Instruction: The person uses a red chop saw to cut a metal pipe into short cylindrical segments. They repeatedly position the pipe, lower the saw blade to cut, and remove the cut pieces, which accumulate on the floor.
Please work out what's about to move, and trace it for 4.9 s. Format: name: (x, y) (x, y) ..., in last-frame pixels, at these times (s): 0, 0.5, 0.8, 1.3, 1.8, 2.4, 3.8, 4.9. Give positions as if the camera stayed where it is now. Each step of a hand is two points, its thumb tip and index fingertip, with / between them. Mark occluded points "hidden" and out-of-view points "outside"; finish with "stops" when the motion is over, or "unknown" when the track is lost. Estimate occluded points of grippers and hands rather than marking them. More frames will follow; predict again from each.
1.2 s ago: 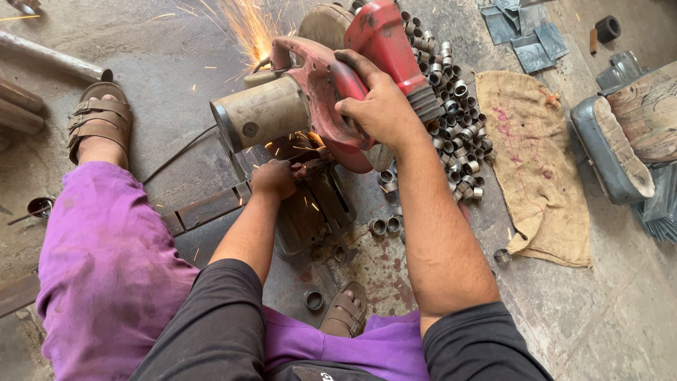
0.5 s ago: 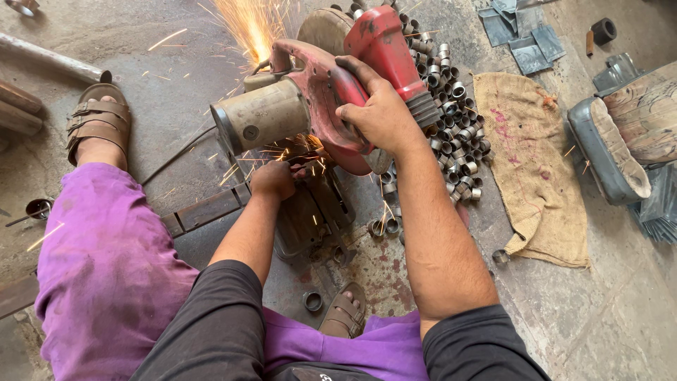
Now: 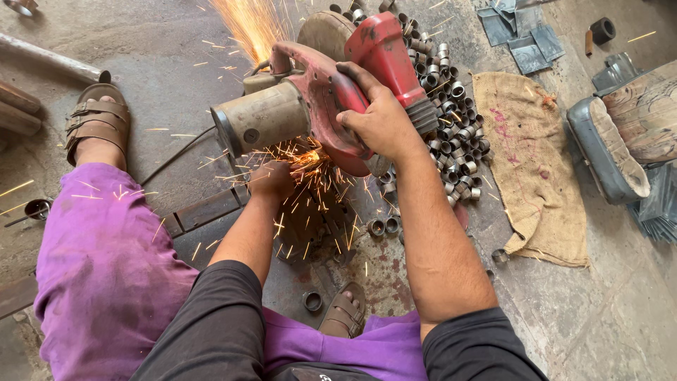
red chop saw: (323, 98) (324, 103) (325, 105) (326, 109) (327, 111) (330, 116) (330, 122) (324, 118)
right hand: (341, 119)/(340, 66) (344, 126)/(343, 74) (345, 130)/(344, 77) (346, 138)/(347, 88) (347, 145)/(349, 95) (350, 154)/(351, 105) (349, 164)/(353, 117) (346, 154)/(345, 105)

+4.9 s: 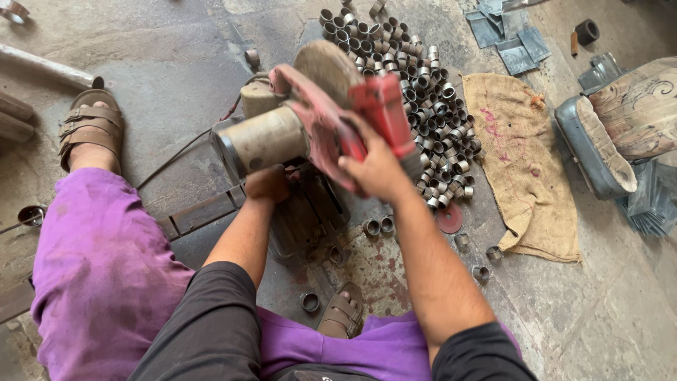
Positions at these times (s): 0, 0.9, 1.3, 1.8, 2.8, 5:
red chop saw: (320, 125) (309, 69) (309, 70) (303, 71) (310, 74) hidden
red-handled pliers: hidden (321, 186) (337, 205) (368, 209) (302, 191) (274, 166)
short metal pipe segment: hidden (346, 177) (358, 200) (362, 221) (370, 260) (370, 260)
left hand: (294, 175)/(286, 172) (305, 196)/(312, 192) (316, 215)/(323, 211) (365, 219)/(350, 203) (292, 203)/(299, 196) (268, 183)/(265, 182)
right hand: (343, 161)/(341, 111) (317, 33)/(322, 29) (318, 30)/(323, 29) (315, 41)/(317, 35) (323, 42)/(324, 30) unknown

